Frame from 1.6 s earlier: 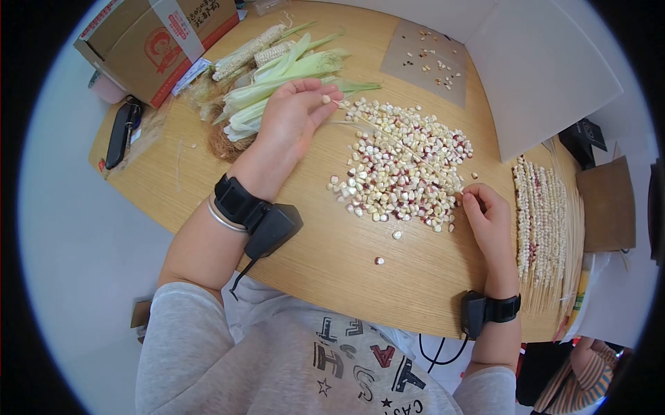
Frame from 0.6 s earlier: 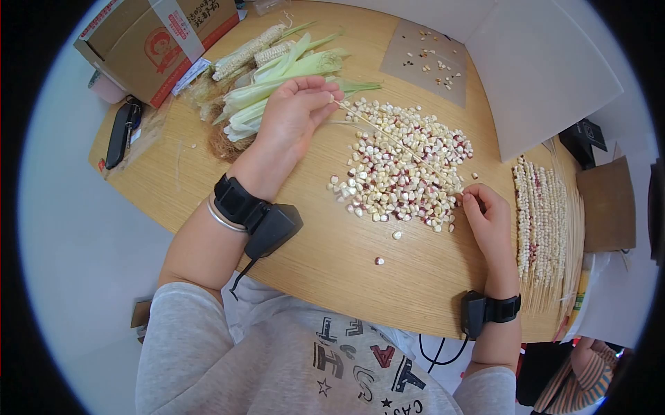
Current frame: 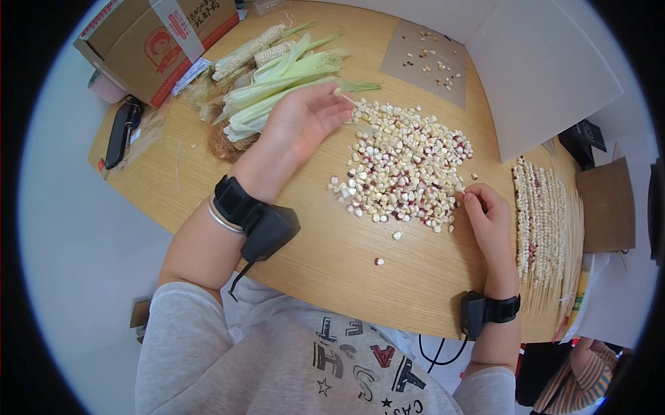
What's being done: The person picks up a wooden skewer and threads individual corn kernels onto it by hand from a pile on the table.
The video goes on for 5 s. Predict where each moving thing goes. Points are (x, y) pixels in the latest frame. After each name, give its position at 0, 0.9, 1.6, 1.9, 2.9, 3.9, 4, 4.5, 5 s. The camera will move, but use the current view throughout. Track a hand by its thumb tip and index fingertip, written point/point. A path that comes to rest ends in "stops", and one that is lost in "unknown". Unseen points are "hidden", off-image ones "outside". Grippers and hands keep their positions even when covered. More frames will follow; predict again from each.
wooden skewer: (404, 142) (406, 141) (407, 140) (408, 138) (386, 135) (360, 157) (378, 158) (418, 126) (417, 131)
pale corn kernel: (337, 91) (342, 87) (343, 85) (346, 81) (398, 145) (439, 211) (442, 204) hidden hidden
left hand: (332, 86)/(339, 86) (340, 87)/(345, 90) (340, 85)/(347, 90) (343, 85)/(346, 88) (389, 139)/(395, 141) (421, 205)/(418, 208) (420, 195)/(417, 197) (390, 178)/(399, 166) (378, 136)/(383, 135)
right hand: (468, 196)/(464, 197) (468, 196)/(464, 197) (467, 195)/(464, 196) (467, 195)/(465, 196) (455, 200)/(454, 196) (430, 219)/(431, 205) (436, 215)/(437, 203) (461, 192)/(461, 188) (459, 193)/(460, 188)

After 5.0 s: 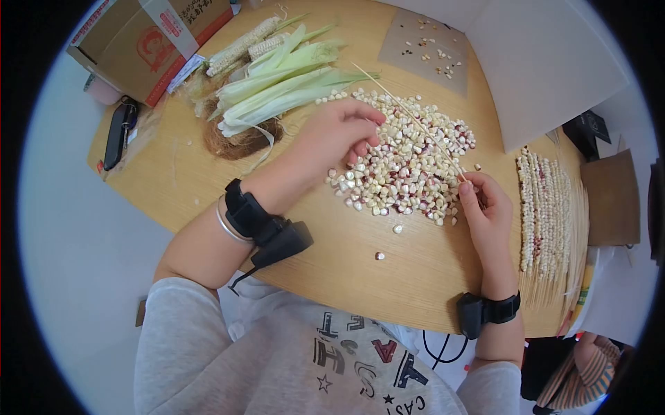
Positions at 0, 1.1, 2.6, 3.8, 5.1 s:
wooden skewer: (417, 120) (409, 133) stops
left hand: (376, 126)/(382, 126) (339, 97)/(348, 91) (338, 88)/(347, 85) stops

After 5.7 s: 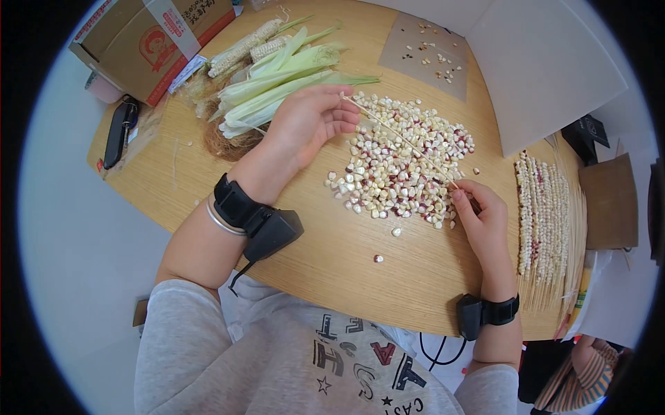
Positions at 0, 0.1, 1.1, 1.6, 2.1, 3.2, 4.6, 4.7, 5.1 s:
pale corn kernel: (343, 95) (343, 95) (342, 93) (343, 93) (343, 93) (331, 78) (330, 75) stops
left hand: (337, 96)/(350, 92) (338, 97)/(350, 92) (341, 93)/(350, 90) (340, 92)/(350, 90) (341, 93)/(349, 89) (328, 78)/(336, 82) stops

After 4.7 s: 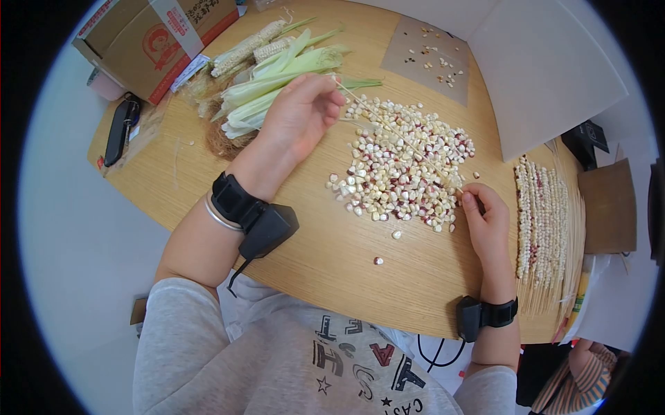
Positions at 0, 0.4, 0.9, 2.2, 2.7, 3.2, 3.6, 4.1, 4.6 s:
wooden skewer: (402, 136) (404, 135) (403, 128) (399, 130) (401, 131) (397, 129) (376, 125) (360, 128) (365, 137)
pale corn kernel: (334, 78) (334, 75) (332, 67) (330, 67) (332, 72) (349, 86) (403, 151) (421, 185) (426, 189)
left hand: (331, 80)/(336, 81) (332, 79)/(337, 81) (324, 69)/(339, 69) (326, 73)/(335, 67) (327, 76)/(337, 73) (343, 90)/(352, 88) (399, 153)/(406, 153) (417, 188)/(422, 184) (420, 183)/(418, 185)
right hand: (466, 194)/(465, 191) (467, 194)/(465, 192) (465, 193)/(465, 191) (461, 196)/(462, 192) (464, 195)/(464, 191) (462, 195)/(462, 192) (445, 201)/(444, 199) (438, 206)/(433, 206) (441, 209)/(440, 200)

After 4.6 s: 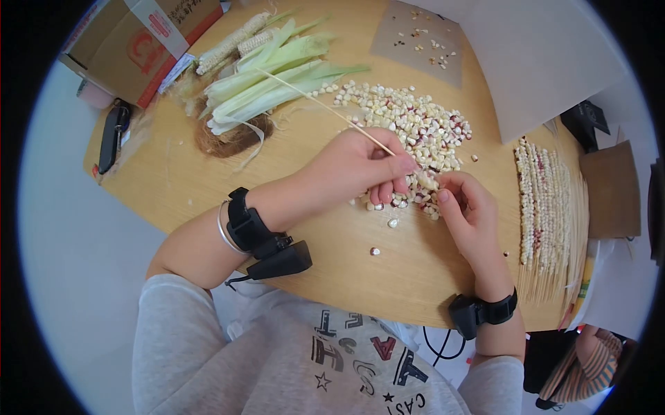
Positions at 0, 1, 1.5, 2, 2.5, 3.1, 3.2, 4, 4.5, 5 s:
wooden skewer: (352, 123) (401, 122) (394, 124) stops
pale corn kernel: hidden hidden hidden (382, 132) (327, 85) (332, 81) (332, 80) (329, 78) (333, 78) (334, 80)
left hand: (413, 168)/(412, 171) (388, 171)/(401, 152) (387, 174)/(397, 160) (377, 133)/(381, 128) (325, 84)/(340, 87) (329, 79)/(337, 80) stops
right hand: (438, 195)/(437, 186) (453, 181)/(451, 176) stops

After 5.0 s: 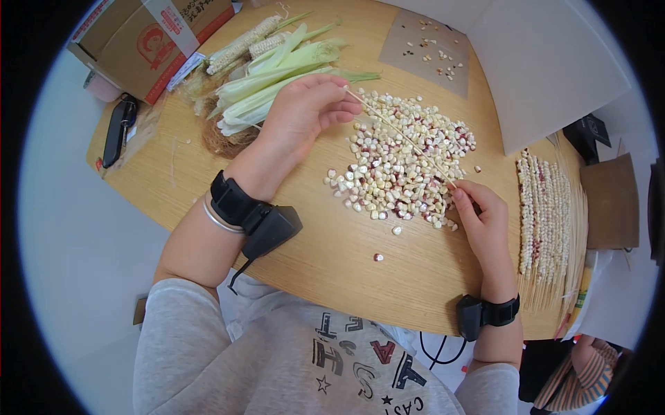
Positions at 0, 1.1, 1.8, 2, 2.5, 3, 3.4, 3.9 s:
wooden skewer: (404, 136) (407, 135) (403, 133) (400, 134) (388, 117) (355, 120) (350, 121) (405, 137)
pale corn kernel: (346, 88) (351, 84) (365, 101) (392, 126) (374, 103) (419, 177) (419, 179) hidden
left hand: (341, 86)/(346, 84) (348, 87)/(355, 87) (357, 95)/(365, 95) (381, 125)/(390, 123) (369, 108)/(378, 106) (414, 180)/(418, 174) (417, 184)/(418, 178) (403, 166)/(404, 155)

